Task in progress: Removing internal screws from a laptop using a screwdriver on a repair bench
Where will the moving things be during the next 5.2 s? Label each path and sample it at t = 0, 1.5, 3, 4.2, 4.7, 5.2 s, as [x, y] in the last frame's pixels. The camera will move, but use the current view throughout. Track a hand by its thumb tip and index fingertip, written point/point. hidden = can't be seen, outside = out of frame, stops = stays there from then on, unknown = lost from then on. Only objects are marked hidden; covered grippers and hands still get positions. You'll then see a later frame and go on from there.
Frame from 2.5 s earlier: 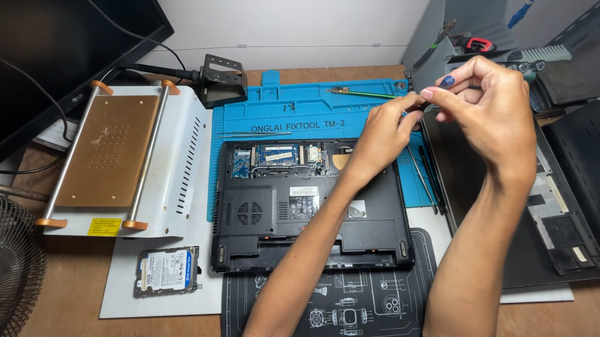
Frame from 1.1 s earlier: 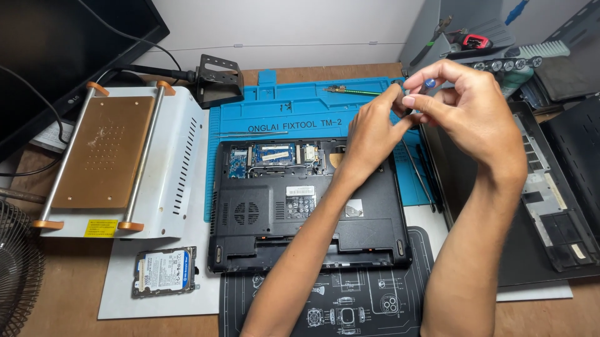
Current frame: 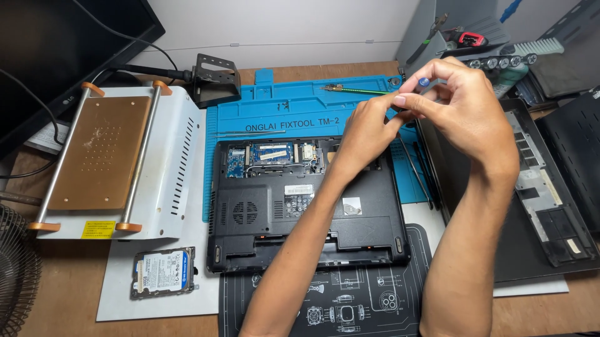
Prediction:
left hand: [409, 110]/[418, 107] [414, 113]/[404, 111] [411, 109]/[410, 103] [408, 105]/[401, 108] [405, 109]/[393, 110] [406, 111]/[412, 105]
right hand: [396, 100]/[402, 95] [408, 93]/[415, 85] [404, 96]/[412, 84] [396, 102]/[404, 85] [399, 100]/[406, 87] [404, 95]/[408, 77]

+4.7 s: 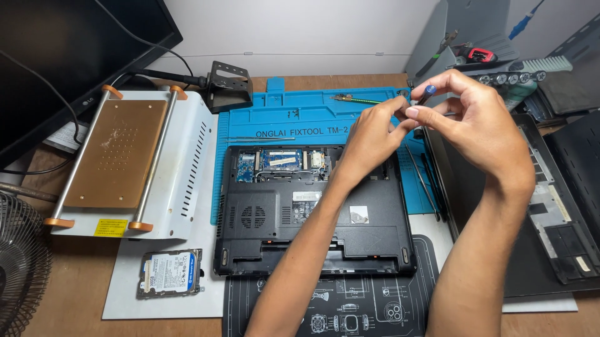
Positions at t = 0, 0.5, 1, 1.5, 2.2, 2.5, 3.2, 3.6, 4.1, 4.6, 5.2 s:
black precision screwdriver with blue cap: [412, 110] [411, 112] [413, 117] [411, 118] [409, 119] [411, 115] [413, 115] [428, 103] [434, 99] [431, 103] [430, 129]
left hand: [415, 120]/[403, 122] [416, 123]/[422, 117] [426, 129]/[413, 122] [421, 129]/[404, 125] [425, 128]/[407, 125] [414, 125]/[408, 119] [407, 145]/[398, 127] [392, 146]/[387, 131] [386, 145]/[387, 149] [383, 145]/[380, 149] [366, 147]/[368, 152]
right hand: [410, 112]/[417, 99] [415, 107]/[420, 90] [414, 107]/[422, 98] [409, 112]/[413, 105] [412, 116]/[413, 102] [412, 115]/[416, 103] [423, 100]/[418, 90] [443, 75]/[453, 67] [448, 70]/[462, 63] [447, 76]/[453, 79] [438, 106]/[433, 109]

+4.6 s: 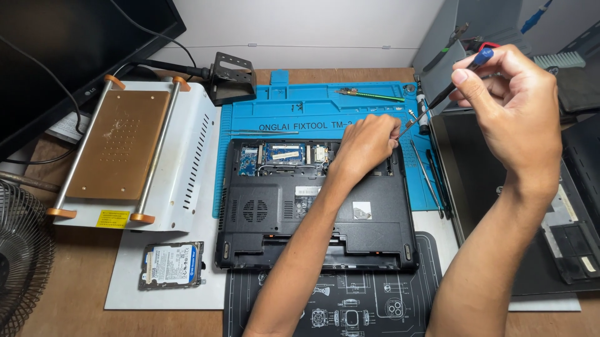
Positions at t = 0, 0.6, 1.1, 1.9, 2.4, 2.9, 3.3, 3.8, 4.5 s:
black precision screwdriver with blue cap: [441, 97] [438, 125] [434, 127] [439, 138] [437, 137] [437, 133] [435, 140] stops
left hand: [388, 140]/[385, 145] [371, 142]/[373, 148] [371, 142]/[372, 149] [291, 102]/[292, 105] [304, 100]/[307, 107] [439, 144]/[443, 140] [438, 156]/[450, 152] [433, 151]/[447, 148] [435, 157]/[453, 138]
right hand: [458, 70]/[464, 73] [448, 101]/[442, 104] [440, 109]/[434, 113] [443, 124]/[433, 133] [441, 121]/[430, 130] [442, 125]/[439, 129] [440, 135]/[452, 141] [449, 126]/[466, 123] [450, 116]/[463, 116]

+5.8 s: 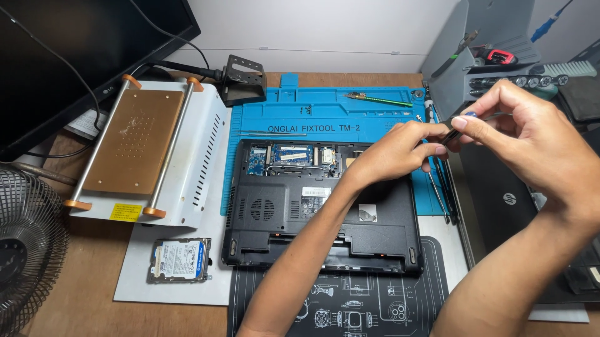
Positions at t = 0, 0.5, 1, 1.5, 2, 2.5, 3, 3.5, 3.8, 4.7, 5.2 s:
left hand: [445, 150]/[455, 152] [456, 159]/[445, 152] [455, 154]/[437, 149] [451, 154]/[439, 153] [450, 155]/[454, 150] [451, 152]/[439, 149] [449, 152]/[447, 155] [447, 148]/[451, 150] [451, 155]/[437, 151] [449, 153]/[443, 152] [452, 154]/[440, 147]
right hand: [457, 122]/[469, 123] [452, 137]/[467, 133] [446, 142]/[458, 135] [448, 143]/[453, 135] [451, 139]/[455, 136] stops

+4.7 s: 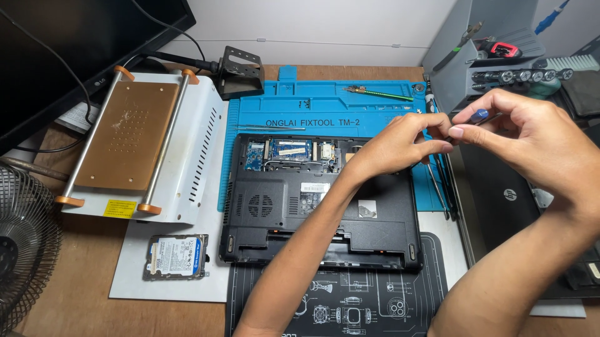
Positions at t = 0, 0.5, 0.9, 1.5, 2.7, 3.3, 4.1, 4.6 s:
right hand: [452, 134]/[459, 131] [453, 134]/[461, 128] [456, 134]/[459, 125] [456, 132]/[457, 125] [454, 132]/[461, 129] [459, 130]/[460, 118] [458, 132]/[461, 112] [456, 131]/[454, 116]

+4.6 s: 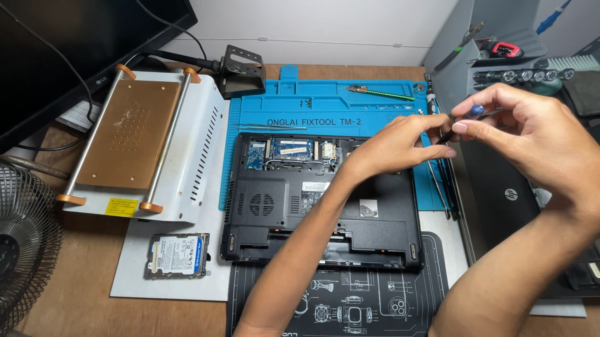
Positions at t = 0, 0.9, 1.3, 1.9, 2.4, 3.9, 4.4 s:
left hand: [455, 156]/[452, 143] [451, 144]/[441, 145] [453, 152]/[447, 145] [454, 153]/[441, 147] [453, 151]/[441, 148] [453, 152]/[435, 142] [451, 143]/[443, 144]
right hand: [458, 130]/[456, 115] [463, 130]/[460, 112] [459, 131]/[463, 118] [458, 133]/[463, 125] [455, 132]/[463, 124] [452, 133]/[460, 127] [460, 129]/[461, 116]

